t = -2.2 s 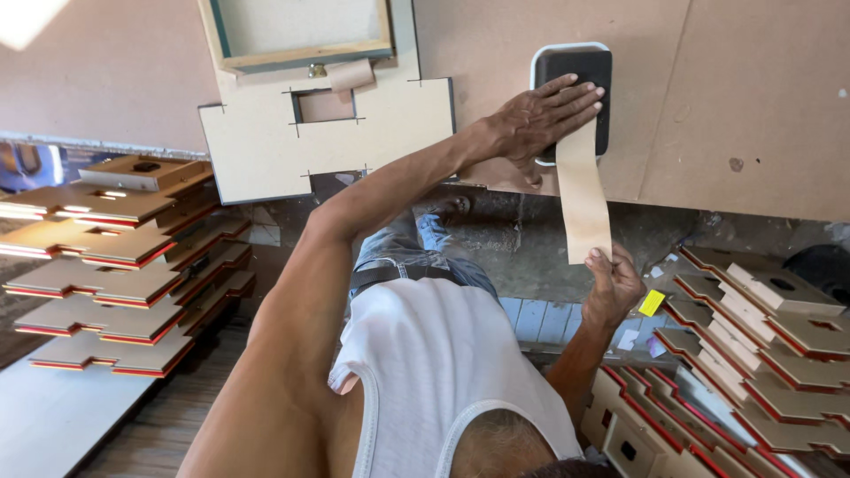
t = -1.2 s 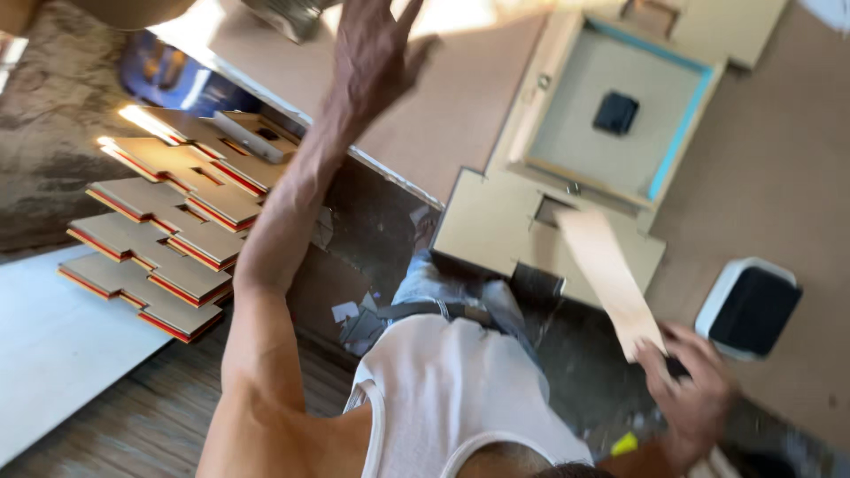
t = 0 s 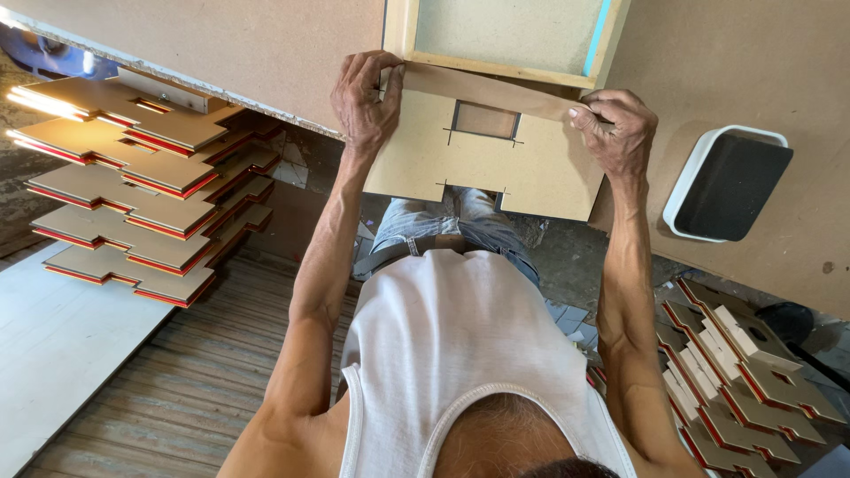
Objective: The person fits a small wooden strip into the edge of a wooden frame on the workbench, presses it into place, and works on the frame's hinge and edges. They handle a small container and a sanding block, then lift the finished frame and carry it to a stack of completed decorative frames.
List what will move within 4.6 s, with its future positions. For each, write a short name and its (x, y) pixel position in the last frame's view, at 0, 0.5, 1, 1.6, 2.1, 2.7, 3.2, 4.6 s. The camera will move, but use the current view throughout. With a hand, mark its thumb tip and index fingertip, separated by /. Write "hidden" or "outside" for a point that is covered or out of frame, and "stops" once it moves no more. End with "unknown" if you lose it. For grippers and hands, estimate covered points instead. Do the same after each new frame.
brown paper tape strip: (489, 90) (494, 88) (494, 93) (494, 92) (495, 90) (469, 82) (491, 86) (478, 99)
left hand: (398, 67)/(396, 67) (404, 68)/(399, 61) (398, 69)/(394, 65) (396, 71)/(392, 66) (394, 74)/(389, 69) (407, 76)/(402, 68) (415, 76)/(400, 51) (446, 65)/(439, 62)
right hand: (570, 109)/(580, 112) (578, 106)/(586, 109) (575, 106)/(581, 110) (578, 100)/(585, 103) (577, 113)/(618, 81) (516, 90)/(527, 56) (555, 99)/(573, 67) (517, 90)/(531, 92)

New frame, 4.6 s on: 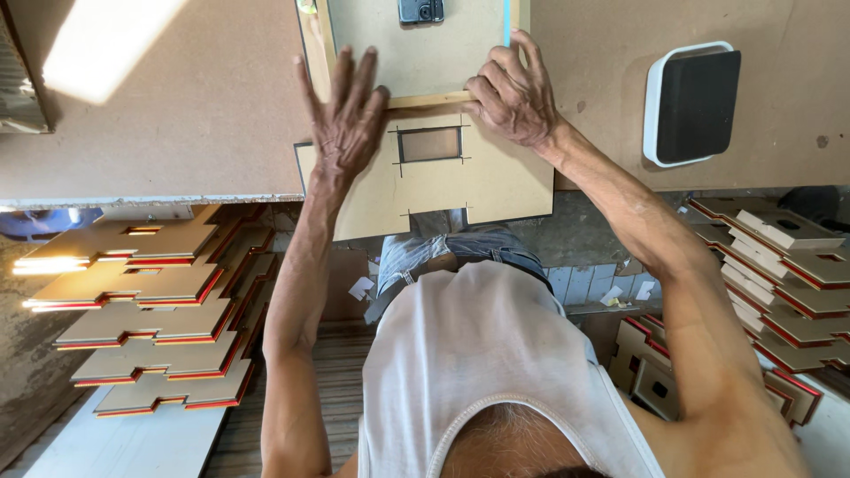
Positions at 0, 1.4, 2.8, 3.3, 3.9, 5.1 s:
wooden clock frame with stepped panel: (422, 46) (422, 46) (422, 46) (422, 46) (422, 46) (419, 25)
brown paper tape strip: (428, 114) (461, 114) (423, 112) stops
left hand: (388, 93)/(381, 93) (394, 146)/(363, 90) (451, 111)/(438, 80) (488, 86)/(470, 54) (472, 83)/(473, 78) (348, 92)/(346, 67)
right hand: (462, 91)/(475, 88) (463, 142)/(456, 106) (476, 149)/(474, 123) (527, 117)/(542, 94) (545, 140)/(558, 116) (507, 135)/(524, 93)

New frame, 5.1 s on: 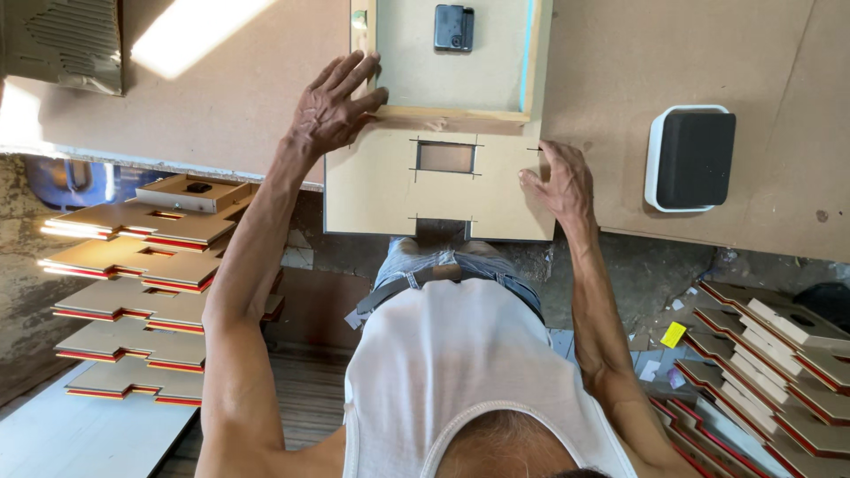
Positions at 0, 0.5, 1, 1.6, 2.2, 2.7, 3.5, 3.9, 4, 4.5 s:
wooden clock frame with stepped panel: (452, 56) (419, 43) (418, 47) (430, 53) (459, 73) stops
curled brown paper tape strip: hidden hidden hidden hidden hidden hidden (630, 217) (654, 209) (650, 205) (643, 161)
left hand: (382, 115)/(384, 94) (348, 44)/(330, 18) (375, 75)/(338, 42) (359, 66)/(337, 23) outside outside (629, 219)/(649, 194) (640, 204)/(682, 199) (635, 201)/(670, 201) (668, 150)/(659, 124)
right hand: (521, 175)/(540, 140) (432, 224)/(436, 191) (549, 163)/(561, 139) (546, 162)/(556, 135) (508, 131)/(517, 106) (492, 167)/(499, 141) (622, 236)/(667, 215) (651, 234)/(670, 231) (651, 227)/(669, 226) (650, 188)/(650, 189)

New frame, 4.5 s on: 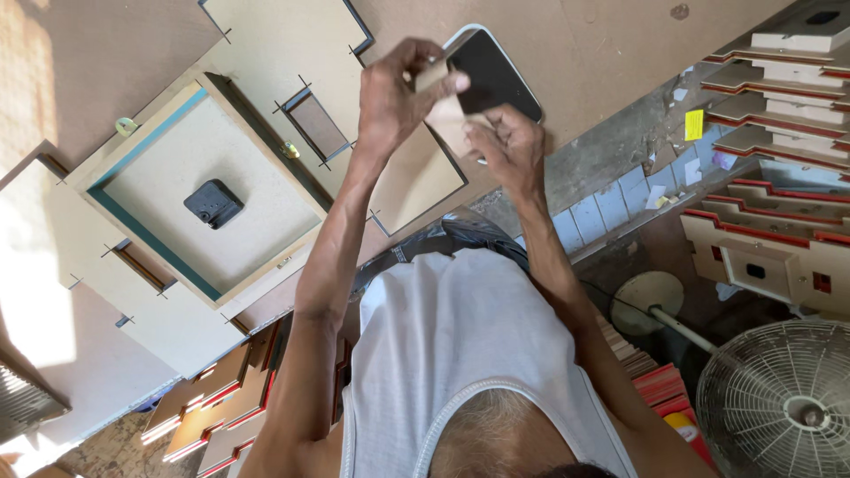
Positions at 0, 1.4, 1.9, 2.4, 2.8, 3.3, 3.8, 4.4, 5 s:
curled brown paper tape strip: (445, 106) (468, 72) (461, 57) (456, 51) (457, 46) (486, 74) (523, 135) (526, 139) (434, 235)
left hand: (454, 83)/(433, 57) (483, 190)/(490, 61) (505, 177)/(508, 84) (504, 171)/(498, 73) (503, 173)/(499, 71) (504, 158)/(504, 80) (491, 158)/(493, 73) (519, 98)/(485, 42) (456, 249)/(452, 237)
right hand: (471, 126)/(475, 122) (512, 130)/(532, 106) (505, 121)/(528, 108) (498, 118)/(525, 95) (500, 111)/(511, 112) (525, 144)/(534, 141) (563, 194)/(568, 192) (562, 190)/(566, 187) (494, 255)/(503, 249)

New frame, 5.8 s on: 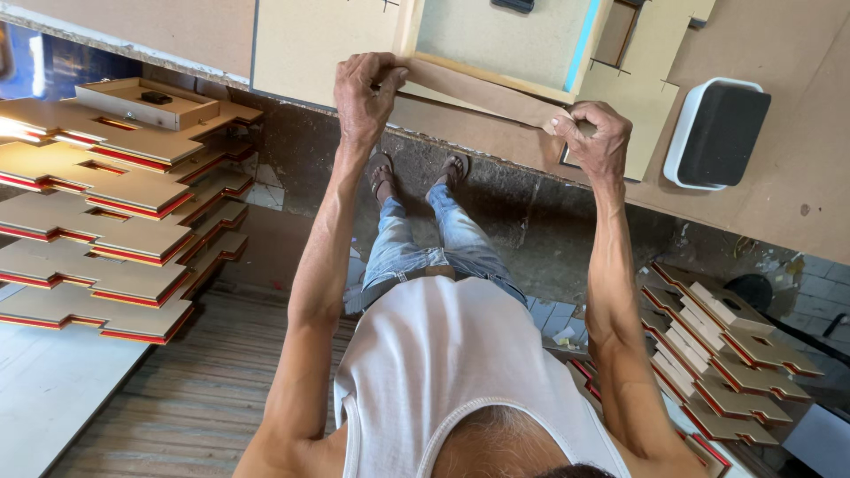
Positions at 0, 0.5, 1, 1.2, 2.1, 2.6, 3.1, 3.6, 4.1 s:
curled brown paper tape strip: (478, 93) (481, 94) (486, 93) (489, 94) (494, 92) (483, 92) (442, 96) (480, 95) (499, 95)
left hand: (405, 70)/(397, 64) (398, 71)/(390, 72) (406, 72)/(397, 61) (406, 74)/(394, 63) (404, 72)/(394, 66) (406, 70)/(395, 63) (414, 64)/(403, 55) (436, 73)/(437, 53) (444, 82)/(438, 64)
right hand: (555, 118)/(568, 121) (557, 118)/(567, 120) (557, 115)/(568, 119) (560, 117)/(568, 120) (564, 116)/(568, 122) (540, 114)/(563, 85) (432, 72)/(446, 48) (502, 96)/(519, 83) (508, 105)/(525, 88)

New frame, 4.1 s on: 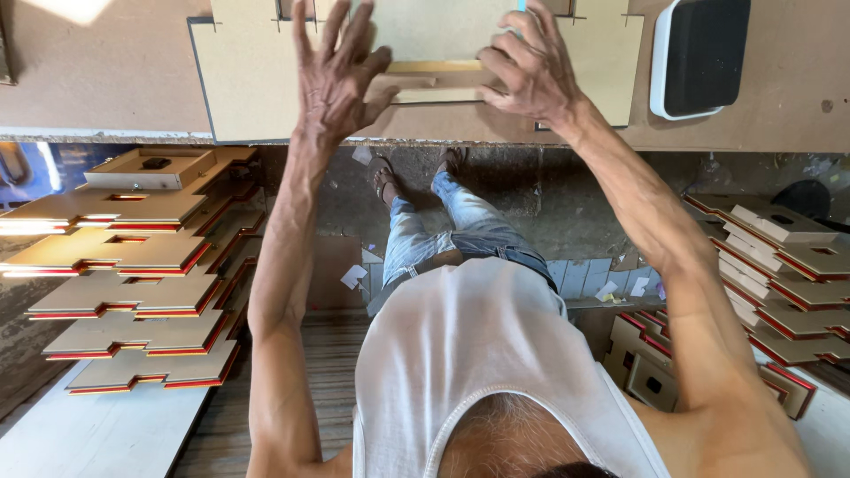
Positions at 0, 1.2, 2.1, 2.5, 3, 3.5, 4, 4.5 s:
curled brown paper tape strip: (433, 84) (434, 79) (460, 64) stops
left hand: (399, 77)/(388, 60) (420, 66)/(406, 53) (388, 135)/(373, 101) (421, 103)/(408, 81) (488, 93)/(486, 64) (502, 85)/(484, 64) (500, 78)/(488, 33) (495, 77)/(478, 31)
right hand: (468, 81)/(481, 59) (449, 69)/(453, 59) (484, 143)/(482, 103) (522, 134)/(525, 108) (493, 125)/(493, 100) (557, 81)/(563, 59) (527, 100)/(532, 82) (501, 106)/(500, 80)

